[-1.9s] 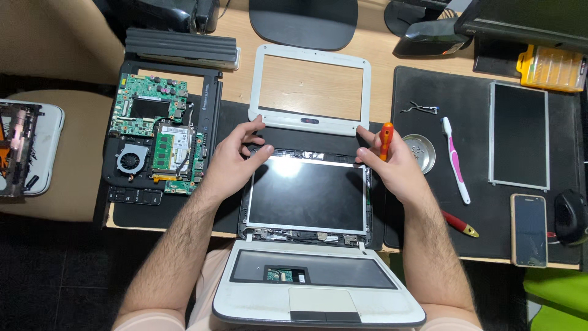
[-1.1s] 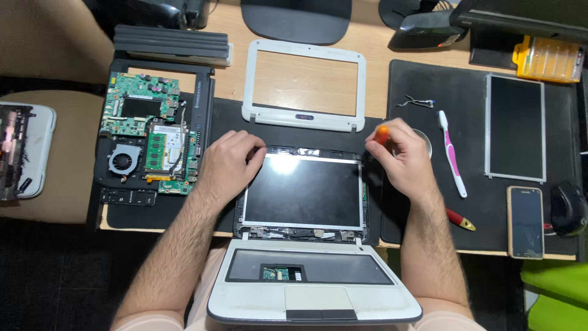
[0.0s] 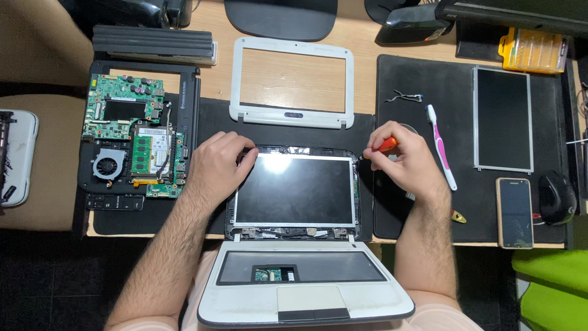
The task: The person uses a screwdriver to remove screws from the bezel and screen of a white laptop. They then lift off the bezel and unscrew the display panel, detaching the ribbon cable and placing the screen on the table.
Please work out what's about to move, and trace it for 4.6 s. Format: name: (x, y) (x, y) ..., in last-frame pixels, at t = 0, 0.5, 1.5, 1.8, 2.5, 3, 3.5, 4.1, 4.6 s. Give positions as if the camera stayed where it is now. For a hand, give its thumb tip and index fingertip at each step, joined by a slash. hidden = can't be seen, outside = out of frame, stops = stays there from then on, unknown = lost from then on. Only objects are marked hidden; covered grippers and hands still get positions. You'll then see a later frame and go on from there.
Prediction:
orange-red screwdriver: (382, 147) (376, 152) (375, 150) (374, 148) (372, 149) (374, 148) (370, 142) (428, 120) (433, 114)
right hand: (369, 152)/(375, 149) (382, 149)/(387, 142) (385, 140)/(372, 137) (386, 135)/(372, 139) (381, 140)/(367, 139) (372, 153)/(370, 134) (379, 134)/(364, 125) (404, 131)/(420, 110) (418, 115)/(422, 118)

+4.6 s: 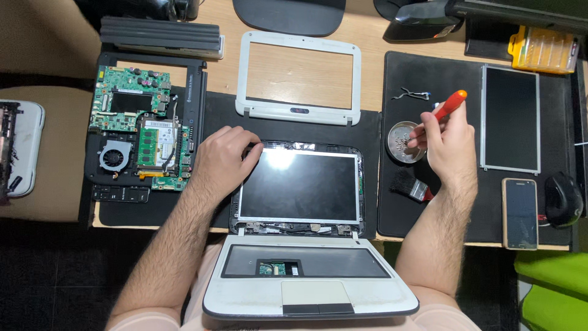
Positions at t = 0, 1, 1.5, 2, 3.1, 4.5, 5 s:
orange-red screwdriver: (441, 112) (244, 127) (238, 141) (238, 140) (240, 134) (241, 134) (237, 130)
left hand: (258, 144)/(258, 143) (236, 158)/(232, 127) (237, 159)/(239, 138) (238, 156)/(235, 154) (240, 155)/(237, 151) (238, 155)/(235, 152) (235, 153)/(236, 150)
right hand: (426, 112)/(430, 116) (239, 136)/(239, 115) (232, 133)/(233, 125) (232, 144)/(226, 139) (242, 124)/(228, 127) (231, 146)/(229, 127) (242, 122)/(228, 119)

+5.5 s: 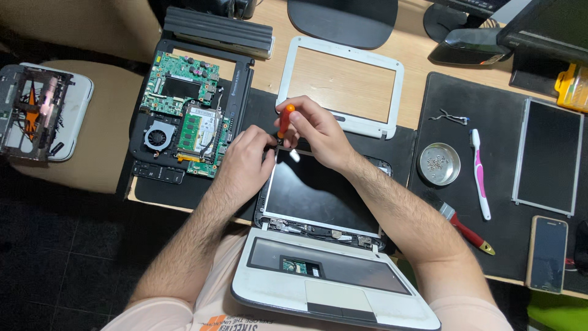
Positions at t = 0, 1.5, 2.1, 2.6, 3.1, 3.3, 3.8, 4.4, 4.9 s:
orange-red screwdriver: (284, 124) (495, 140) (439, 200) (421, 200) (422, 212) (420, 217) (417, 226) (405, 237) (413, 238)
left hand: (269, 150)/(273, 146) (263, 191)/(268, 189) (263, 189)/(272, 187) (258, 185)/(273, 183) stops
right hand: (294, 114)/(277, 109) (471, 135)/(474, 140) (418, 199)/(474, 184) (404, 203)/(449, 182) (402, 217)/(448, 194) (396, 222)/(444, 199) (391, 227)/(436, 212) (401, 240)/(407, 239) (437, 241)/(423, 228)

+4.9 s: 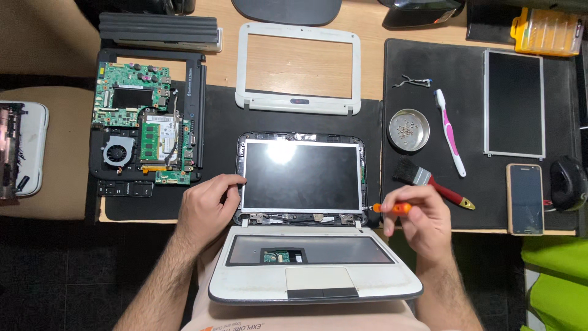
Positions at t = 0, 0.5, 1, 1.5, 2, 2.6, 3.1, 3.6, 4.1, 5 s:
orange-red screwdriver: (390, 209) (393, 206) (390, 205) (390, 206) (392, 204) (400, 193) (431, 165) (452, 129) (330, 152) (240, 182)
left hand: (231, 183)/(245, 180) (231, 184)/(245, 180) (231, 183)/(245, 181) (231, 183)/(245, 180) (231, 183)/(245, 181) (231, 184)/(243, 184) (231, 183)/(243, 182) (229, 187)/(241, 181) (236, 208)/(237, 182) (235, 215)/(236, 170)
right hand: (413, 207)/(399, 197) (410, 205)/(398, 198) (415, 199)/(389, 195) (402, 208)/(396, 197) (406, 213)/(395, 185) (391, 195)/(405, 170) (405, 166)/(424, 149) (431, 120)/(437, 119) (323, 168)/(321, 140) (239, 198)/(232, 182)

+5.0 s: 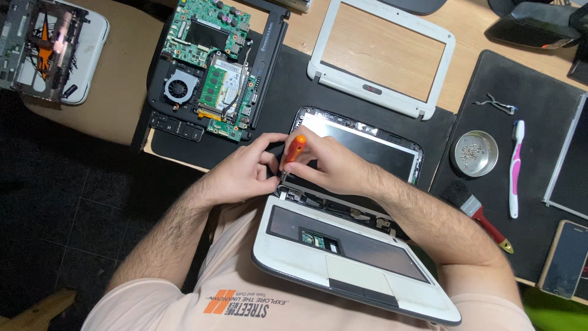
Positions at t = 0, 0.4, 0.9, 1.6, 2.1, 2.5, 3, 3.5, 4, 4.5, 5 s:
orange-red screwdriver: (293, 153) (293, 155) (287, 179) (290, 173) (290, 167) (294, 168) (289, 168) (292, 169) (290, 164) (292, 155) (365, 136)
right hand: (287, 168)/(284, 150) (286, 171)/(284, 155) (284, 188)/(277, 171) (288, 180)/(283, 172) (291, 169)/(281, 161) (288, 177)/(278, 160) (292, 165)/(275, 168) (289, 176)/(278, 164) (290, 170)/(276, 151) (289, 160)/(275, 150) (361, 137)/(362, 125)

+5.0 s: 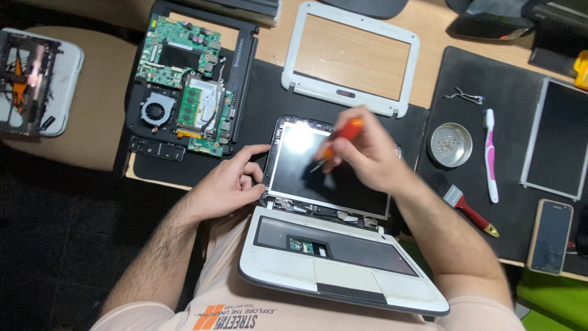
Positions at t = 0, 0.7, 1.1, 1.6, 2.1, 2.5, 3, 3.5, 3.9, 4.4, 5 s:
orange-red screwdriver: (340, 140) (517, 123) (515, 121) (459, 130) (397, 139) (407, 140) (448, 158) (443, 201) (457, 179) (458, 180) (464, 231)
silver-edged display panel: (331, 170) (331, 170) (331, 170) (331, 170) (335, 172) (338, 172) (338, 171) (340, 173) (350, 144) (355, 141) (341, 194)
white laptop: (324, 225) (324, 225) (324, 225) (324, 225) (324, 225) (324, 225) (324, 225) (327, 228) (332, 198) (335, 188) (342, 188)
left hand: (259, 189)/(268, 150) (288, 148)/(289, 134) (290, 143)/(287, 131) (302, 151)/(302, 126) (320, 144)/(300, 131) (322, 129)/(298, 128) (291, 143)/(290, 130) (277, 162)/(283, 150) (280, 129)/(288, 119) (297, 131)/(295, 122) (283, 187)/(285, 178)
right hand: (337, 141)/(336, 129) (502, 119)/(500, 125) (494, 120)/(493, 124) (429, 133)/(429, 139) (382, 155)/(398, 151) (379, 161)/(392, 142) (400, 167)/(426, 171) (400, 191)/(420, 198) (410, 164)/(433, 178) (414, 168)/(440, 180) (410, 215)/(442, 230)

